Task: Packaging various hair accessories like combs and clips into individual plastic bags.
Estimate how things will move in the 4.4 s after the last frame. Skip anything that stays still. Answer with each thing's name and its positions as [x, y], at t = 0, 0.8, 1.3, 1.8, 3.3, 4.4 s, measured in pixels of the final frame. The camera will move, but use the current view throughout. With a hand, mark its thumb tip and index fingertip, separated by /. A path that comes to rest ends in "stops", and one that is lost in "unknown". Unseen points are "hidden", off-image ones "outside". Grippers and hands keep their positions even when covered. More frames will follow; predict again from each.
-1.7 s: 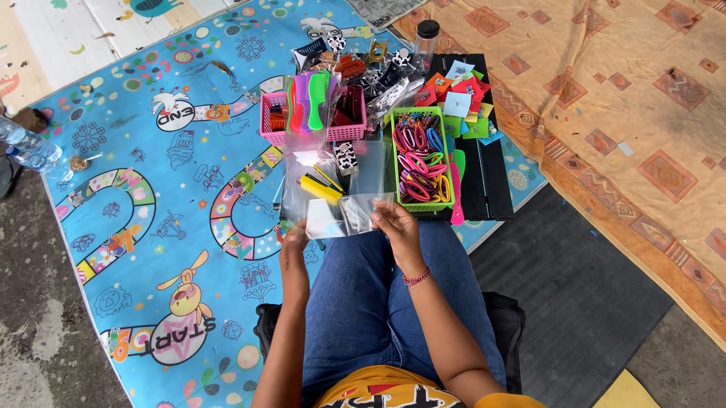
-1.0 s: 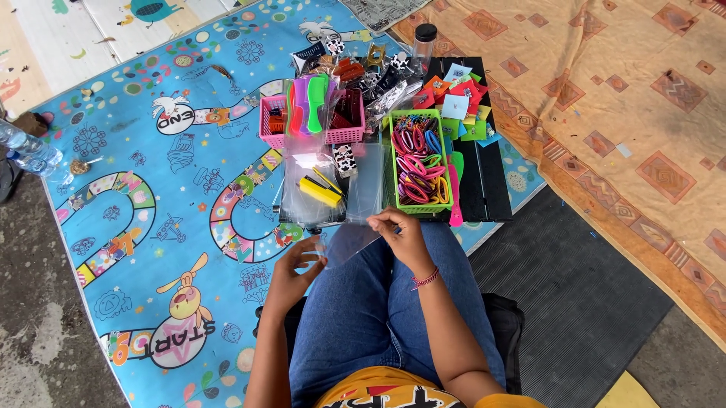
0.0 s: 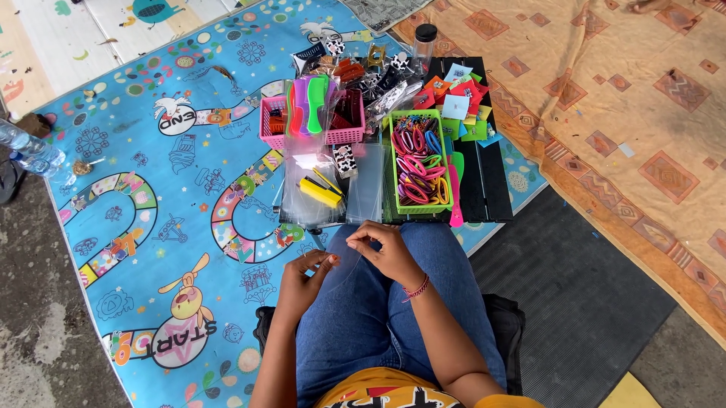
clear plastic bag: [344, 254] [361, 247] [330, 239] [284, 244] [316, 245] [308, 234]
left hand: [332, 255]/[340, 260] [353, 278]/[361, 275] [341, 255]/[346, 247] [331, 249]/[334, 242] [329, 249]/[326, 239] [270, 244]/[278, 241]
right hand: [348, 242]/[347, 243] [388, 212]/[385, 210] [362, 229]/[374, 193] [347, 248]/[346, 249] [341, 244]/[332, 239] [364, 225]/[356, 229]

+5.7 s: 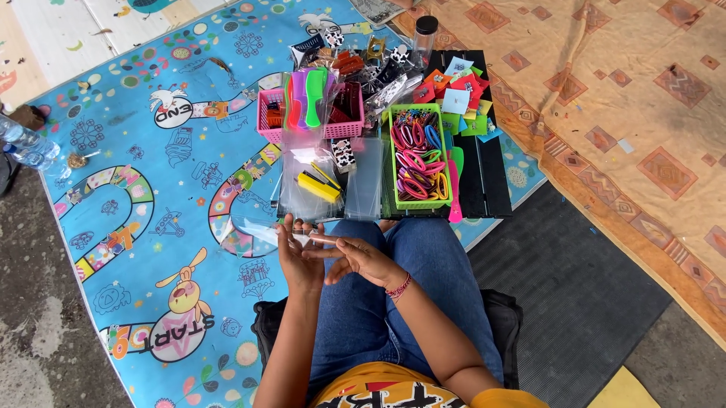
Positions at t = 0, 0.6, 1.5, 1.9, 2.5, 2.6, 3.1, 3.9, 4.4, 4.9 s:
clear plastic bag: [281, 238] [282, 242] [269, 244] [269, 245] [268, 248] [268, 248] [267, 207] [273, 203] [305, 205] [303, 217]
pink comb: [455, 190] [455, 190] [455, 190] [456, 183] [469, 181] [479, 177] [419, 179] [361, 225] [345, 225] [320, 227]
left hand: [277, 228]/[290, 215] [282, 232]/[294, 229] [259, 230]/[272, 230] [261, 232]/[272, 231] [258, 233]/[269, 232] [257, 233]/[268, 232] [254, 195]/[267, 193] [265, 187]/[279, 182] [318, 197]/[323, 179] [298, 206]/[302, 187]
right hand: [337, 241]/[315, 236] [328, 264]/[314, 258] [454, 194]/[465, 185] [458, 193]/[463, 187] [471, 190]/[470, 185] [481, 188]/[480, 183] [440, 196]/[431, 186] [389, 227]/[384, 212] [371, 227]/[374, 204] [362, 239]/[358, 221]

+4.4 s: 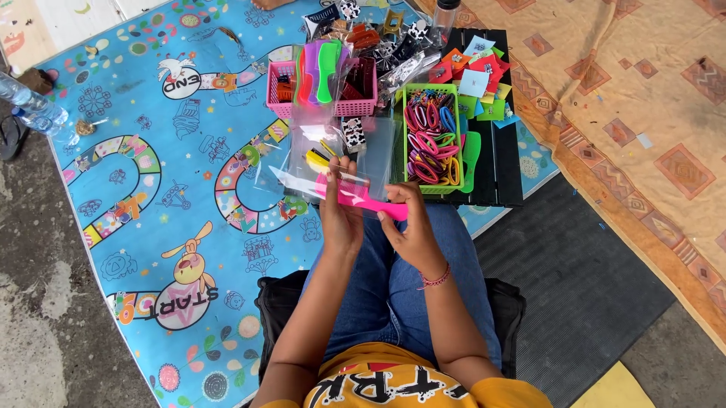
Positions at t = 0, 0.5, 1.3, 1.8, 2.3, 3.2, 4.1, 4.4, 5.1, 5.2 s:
clear plastic bag: [314, 184] [311, 196] [333, 193] [339, 197] [338, 191] [338, 185] [338, 183] [327, 182] [331, 182] [322, 177]
pink comb: [361, 199] [330, 204] [324, 197] [323, 194] [327, 186] [332, 185] [337, 183] [318, 182] [323, 178] [310, 173]
left hand: [327, 176]/[333, 159] [306, 185]/[311, 166] [339, 195]/[352, 176] [352, 200]/[361, 181] [328, 200]/[335, 187] [330, 199]/[330, 189] [352, 204]/[351, 200] [336, 202]/[338, 202] [339, 206]/[337, 199] [329, 201]/[328, 193]
right hand: [380, 209]/[384, 186] [370, 221]/[367, 203] [358, 225]/[367, 194] [359, 227]/[361, 201] [360, 220]/[363, 200] [354, 220]/[356, 210] [361, 220]/[363, 208] [354, 220]/[352, 214] [349, 222]/[361, 229] [348, 226]/[352, 237]

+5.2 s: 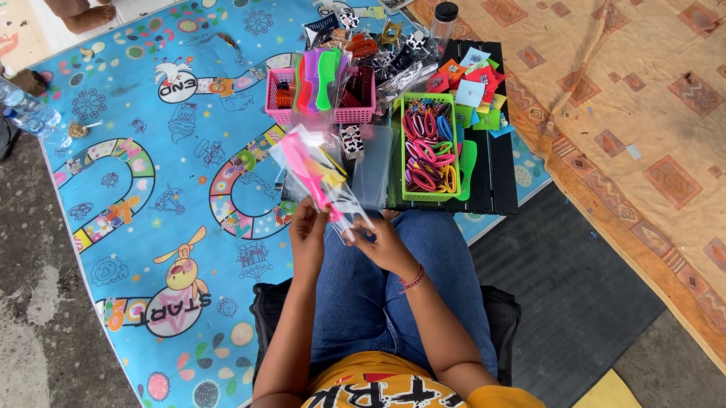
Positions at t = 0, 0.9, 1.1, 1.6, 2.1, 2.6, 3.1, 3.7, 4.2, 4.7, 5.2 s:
clear plastic bag: [321, 181] [349, 180] [324, 150] [326, 81] stops
pink comb: [310, 177] [347, 178] [319, 148] [326, 78] stops
clear plastic bag: hidden hidden hidden hidden hidden hidden [373, 164] [366, 162] [336, 213] [331, 215] [330, 215]
left hand: [328, 205]/[326, 197] [353, 221]/[346, 203] [330, 198]/[325, 181] [314, 109]/[308, 95] [317, 115]/[312, 122] [358, 185]/[355, 200] [378, 195]/[372, 188] [340, 173]/[346, 166] [296, 216]/[301, 204] [279, 214]/[280, 201] [276, 214]/[278, 201]
right hand: [346, 230]/[350, 242] [358, 213]/[355, 208] [361, 208]/[354, 204] [357, 211]/[348, 207] [355, 217]/[346, 221] [343, 240]/[342, 249] [343, 241]/[341, 248] [345, 224]/[334, 224] [376, 202]/[348, 196] [359, 209]/[348, 200] [367, 201]/[355, 200]

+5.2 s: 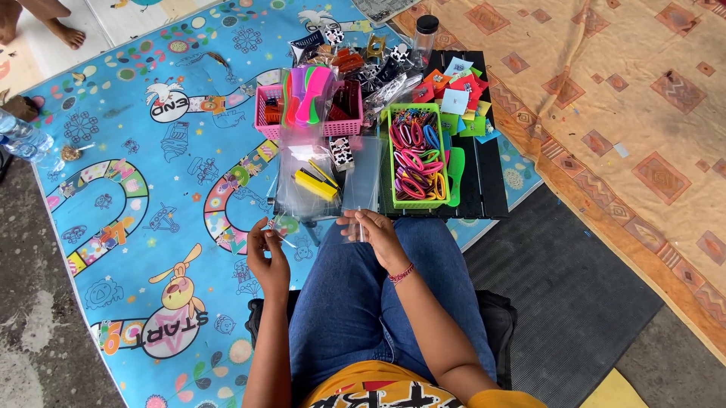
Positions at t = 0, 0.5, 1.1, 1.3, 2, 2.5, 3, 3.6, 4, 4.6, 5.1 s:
clear plastic bag: [320, 230] [318, 230] [321, 230] [320, 229] [327, 223] [347, 233] [340, 233] [346, 236] [347, 236] [346, 236] [341, 237]
left hand: [265, 232]/[267, 218] [254, 235]/[266, 219] [273, 234]/[268, 240] [281, 238]/[273, 226] [282, 244]/[282, 236] [305, 250]/[306, 231] [305, 244]/[306, 227] [312, 245]/[315, 229] [311, 246]/[314, 230] [311, 246]/[314, 231] [303, 242]/[309, 231]
right hand: [356, 213]/[344, 213] [357, 214]/[348, 216] [360, 211]/[352, 214] [365, 210]/[355, 212] [372, 206]/[367, 203] [390, 206]/[394, 186] [452, 186]/[461, 183] [445, 185]/[467, 177] [449, 185]/[466, 179] [456, 187]/[463, 183] [456, 187]/[462, 183]

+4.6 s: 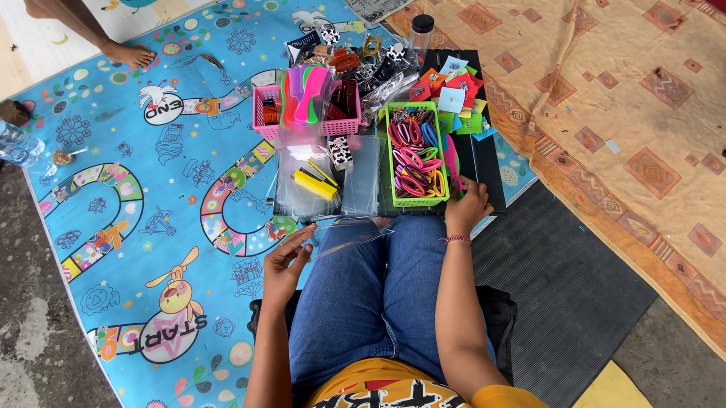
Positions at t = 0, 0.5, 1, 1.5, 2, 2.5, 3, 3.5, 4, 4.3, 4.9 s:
clear plastic bag: [344, 235] [339, 236] [329, 237] [322, 237] [327, 239] [325, 240] [325, 232] [317, 230] [313, 224] [315, 224] [326, 228]
pink comb: [453, 163] [451, 164] [468, 160] [459, 158] [409, 182] [342, 258] [348, 249] [346, 257] [333, 273] [324, 260] [325, 238]
left hand: [309, 245]/[312, 229] [301, 241]/[307, 230] [293, 245]/[300, 232] [284, 253]/[300, 238] [295, 259]/[314, 243] [312, 249]/[321, 238] [308, 246]/[313, 228] [304, 252]/[303, 234] [325, 269]/[322, 240] [328, 273]/[323, 238] [322, 263]/[330, 243]
right hand: [452, 184]/[459, 180] [452, 184]/[458, 180] [472, 183]/[476, 176] [486, 183]/[491, 174] [438, 198]/[436, 191] [370, 261]/[369, 254] [378, 255]/[374, 246] [378, 266]/[375, 261] [340, 308]/[336, 303] [328, 298]/[321, 293] [328, 265]/[334, 257]

